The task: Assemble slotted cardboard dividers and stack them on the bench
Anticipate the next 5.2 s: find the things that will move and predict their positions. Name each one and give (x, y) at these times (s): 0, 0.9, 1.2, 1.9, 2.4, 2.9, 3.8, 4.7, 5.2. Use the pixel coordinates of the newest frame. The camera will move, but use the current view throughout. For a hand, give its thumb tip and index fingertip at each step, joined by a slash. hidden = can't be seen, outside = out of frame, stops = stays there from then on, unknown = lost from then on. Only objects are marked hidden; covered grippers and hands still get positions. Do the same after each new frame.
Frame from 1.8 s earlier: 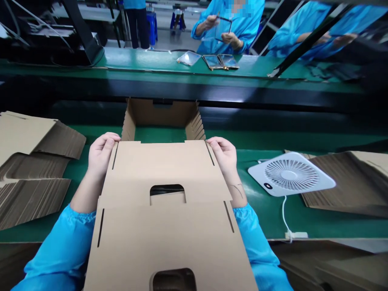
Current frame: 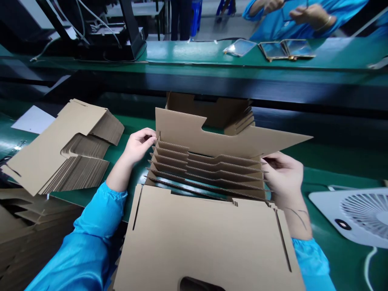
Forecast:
slotted cardboard divider: (212, 141) (206, 151) (205, 152) (205, 152) (205, 152) (205, 152) hidden hidden hidden
slotted cardboard divider: (206, 242) (206, 242) (206, 242) (209, 237) (201, 193) (197, 194) (199, 189) (204, 182) (213, 144)
left hand: (158, 138)/(155, 140) (158, 148)/(159, 146) (136, 159)/(152, 128) (138, 197)/(165, 144) (156, 137)/(156, 131) (138, 153)/(158, 130) (145, 145)/(153, 145) (151, 140)/(151, 141) (150, 138)/(148, 139)
right hand: (247, 158)/(257, 159) (240, 168)/(243, 165) (276, 181)/(262, 144) unknown

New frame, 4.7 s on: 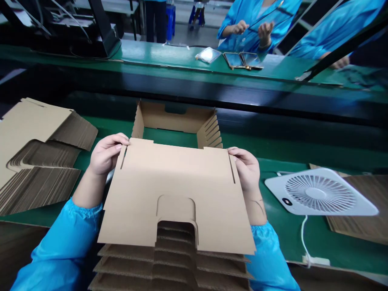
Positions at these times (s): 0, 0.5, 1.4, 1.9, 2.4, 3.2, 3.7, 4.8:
slotted cardboard divider: (178, 183) (185, 145) (184, 151) (180, 155) hidden hidden hidden hidden
slotted cardboard divider: (177, 217) (177, 217) (177, 217) (177, 217) (182, 184) (186, 151) (182, 142) (181, 141)
left hand: (125, 144)/(126, 145) (125, 142)/(123, 143) (129, 144)/(128, 144) (133, 153)/(131, 150) (124, 140)/(129, 139) (130, 141)/(130, 140) (129, 136)/(129, 139) (128, 136)/(125, 135)
right hand: (227, 155)/(225, 154) (224, 155)/(223, 157) (219, 159)/(224, 158) (211, 166)/(217, 165) (230, 156)/(228, 147) (229, 154)/(227, 155) (226, 151)/(226, 153) (216, 157)/(218, 159)

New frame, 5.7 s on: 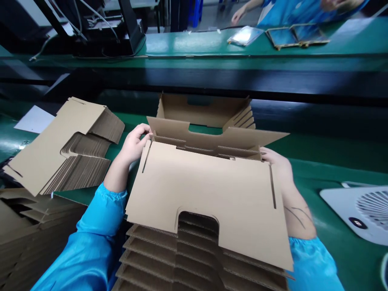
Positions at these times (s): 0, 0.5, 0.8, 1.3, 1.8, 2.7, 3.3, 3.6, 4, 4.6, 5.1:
slotted cardboard divider: (204, 192) (204, 192) (205, 191) (206, 180) (202, 166) (211, 158) (213, 117) (213, 117) (213, 125) (209, 130) (203, 131)
left hand: (154, 133)/(152, 135) (145, 134)/(153, 127) (150, 135)/(156, 131) (150, 125)/(152, 132) (146, 128)/(151, 129) (145, 136)/(150, 133) (145, 131)/(152, 131) (135, 128)/(150, 128) (133, 130)/(152, 130) (155, 131)/(153, 133) (154, 133)/(153, 132)
right hand: (245, 159)/(244, 157) (262, 148)/(259, 143) (279, 166)/(265, 146) (290, 154)/(268, 145) (267, 156)/(261, 141) (278, 165)/(265, 157) (274, 160)/(259, 145) (270, 158)/(257, 144) (271, 157)/(257, 143) (244, 153)/(245, 147) (244, 153)/(242, 152)

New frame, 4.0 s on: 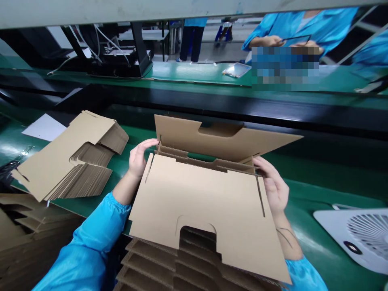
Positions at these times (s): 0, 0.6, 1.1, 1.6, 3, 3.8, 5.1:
slotted cardboard divider: (212, 144) (208, 148) (201, 148) (199, 155) hidden hidden hidden
slotted cardboard divider: (201, 202) (201, 202) (201, 202) (201, 202) (209, 158) (207, 144) (204, 149)
left hand: (140, 143)/(157, 144) (159, 145)/(156, 146) (158, 147)/(156, 146) unknown
right hand: (263, 177)/(251, 163) (240, 171)/(240, 165) (240, 171)/(238, 170) (243, 168)/(240, 165) unknown

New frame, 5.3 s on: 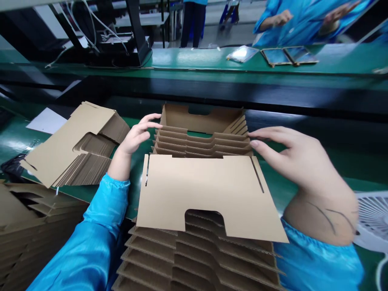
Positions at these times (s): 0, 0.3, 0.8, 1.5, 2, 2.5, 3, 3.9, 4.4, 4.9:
slotted cardboard divider: (203, 192) (205, 192) (209, 192) (211, 189) (212, 172) (206, 148) (204, 147) (214, 117) (208, 122) (205, 123)
left hand: (149, 136)/(162, 127) (143, 169)/(164, 135) (149, 164)/(165, 135) (156, 155)/(165, 135) (156, 141)/(160, 126) (153, 122)/(154, 125) (149, 139)/(155, 142) (147, 125)/(161, 122) (161, 126)/(161, 127) unknown
right hand: (250, 144)/(248, 139) (254, 194)/(239, 145) (266, 195)/(249, 145) (286, 193)/(258, 142) (264, 163)/(249, 139) (262, 134)/(262, 128) (267, 141)/(260, 148) (262, 136)/(253, 134) (253, 130)/(260, 125) (252, 132)/(250, 130)

